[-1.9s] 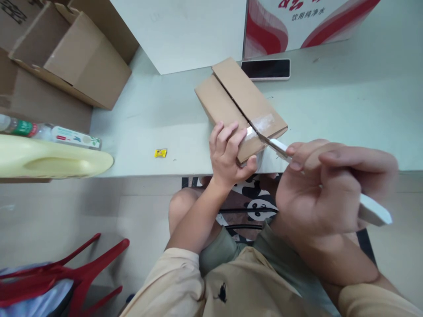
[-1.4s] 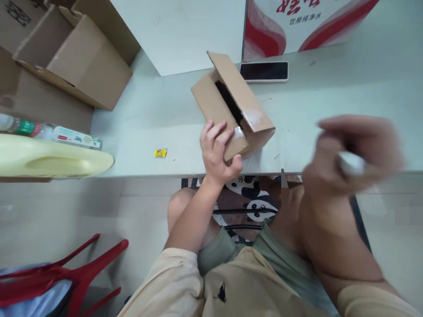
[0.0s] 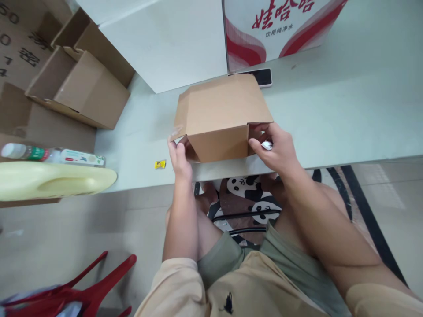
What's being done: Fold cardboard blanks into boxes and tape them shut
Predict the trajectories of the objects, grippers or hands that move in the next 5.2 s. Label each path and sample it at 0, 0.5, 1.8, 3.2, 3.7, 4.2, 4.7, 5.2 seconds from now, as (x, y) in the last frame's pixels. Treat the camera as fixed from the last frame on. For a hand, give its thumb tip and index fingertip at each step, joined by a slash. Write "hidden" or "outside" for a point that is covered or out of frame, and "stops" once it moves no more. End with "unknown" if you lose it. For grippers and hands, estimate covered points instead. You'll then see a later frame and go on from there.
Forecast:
small brown cardboard box: (221, 119) (221, 116) (225, 137) (243, 165) (184, 117) (205, 114) (225, 122) outside
white utility knife: (266, 145) (270, 140) (312, 144) (303, 126) (281, 143) (250, 143) stops
left hand: (180, 142)/(180, 132) (194, 142)/(180, 134) unknown
right hand: (249, 141)/(254, 136) (246, 141)/(257, 122) (286, 136)/(291, 153) (280, 118)/(276, 130) (250, 142)/(251, 141) (234, 147)/(230, 146) (276, 135)/(279, 135) outside

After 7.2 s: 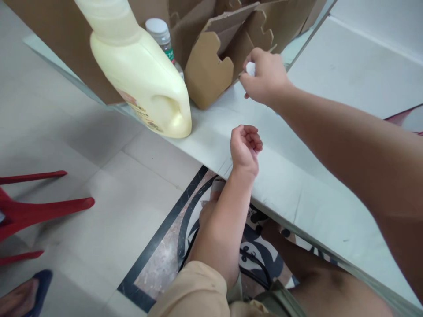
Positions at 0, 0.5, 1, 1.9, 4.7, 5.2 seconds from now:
small brown cardboard box: (284, 71) (372, 95) (345, 201) (315, 199) (303, 181) (283, 164)
white utility knife: (312, 137) (377, 193) outside outside outside outside
left hand: (240, 125)/(253, 131) (243, 125)/(254, 137) (383, 160)/(374, 140) (369, 167)/(357, 147) (338, 174)/(340, 164) (312, 150)/(314, 141)

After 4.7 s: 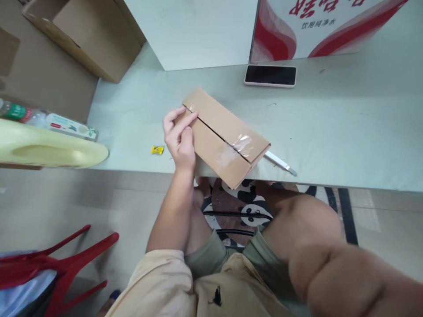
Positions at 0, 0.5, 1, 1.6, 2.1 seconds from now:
small brown cardboard box: (223, 138) (205, 133) (215, 102) (228, 114) (223, 120)
white utility knife: (279, 162) (279, 162) (279, 162) (270, 151) (266, 147)
left hand: (188, 128)/(195, 115) (157, 121)/(167, 108) (177, 119)/(200, 131) (205, 139)/(205, 121) (210, 149)/(223, 127)

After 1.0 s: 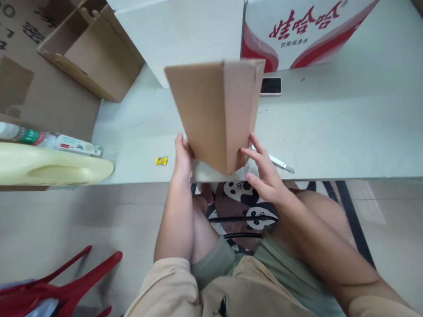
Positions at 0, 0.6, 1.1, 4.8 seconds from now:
small brown cardboard box: (215, 113) (227, 122) (224, 127) (220, 125)
white utility knife: (280, 164) (269, 153) (263, 148) (284, 144)
left hand: (181, 130)/(202, 139) (209, 145)/(207, 129) (215, 154)/(224, 134) (221, 162)/(224, 139)
right hand: (245, 174)/(241, 150) (252, 162)/(246, 143) (266, 154)/(264, 142) (258, 164)/(255, 149)

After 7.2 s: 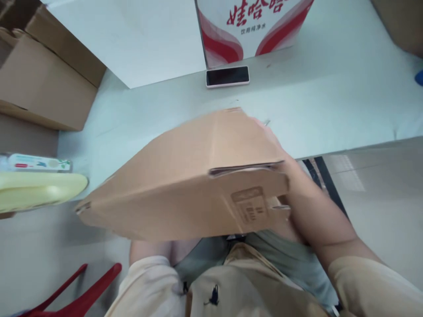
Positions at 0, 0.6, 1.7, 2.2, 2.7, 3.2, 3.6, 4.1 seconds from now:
small brown cardboard box: hidden (175, 82) (212, 102) (385, 39) (316, 9) stops
white utility knife: (246, 142) (246, 142) (246, 142) (246, 142) (246, 142) (234, 144) (156, 113) (40, 107)

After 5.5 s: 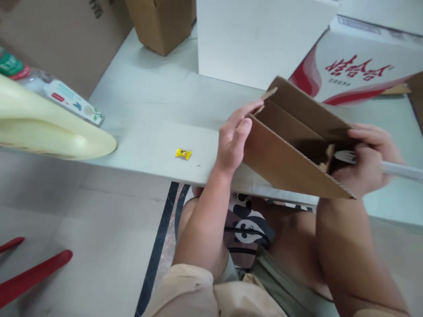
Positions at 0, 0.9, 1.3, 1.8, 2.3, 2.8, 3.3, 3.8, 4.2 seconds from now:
small brown cardboard box: (301, 141) (258, 145) (254, 141) (254, 144) (252, 155) (237, 139) (242, 114) (236, 114) (248, 109)
white utility knife: (383, 166) (421, 185) outside outside outside (404, 173) (398, 174) outside outside
left hand: (250, 113)/(268, 113) (255, 133)/(252, 143) (255, 136)/(248, 140) (267, 130)/(249, 129) (259, 134)/(247, 116) (231, 124)/(230, 116) (245, 126)/(242, 111) (219, 128)/(231, 127) (226, 130)/(244, 121)

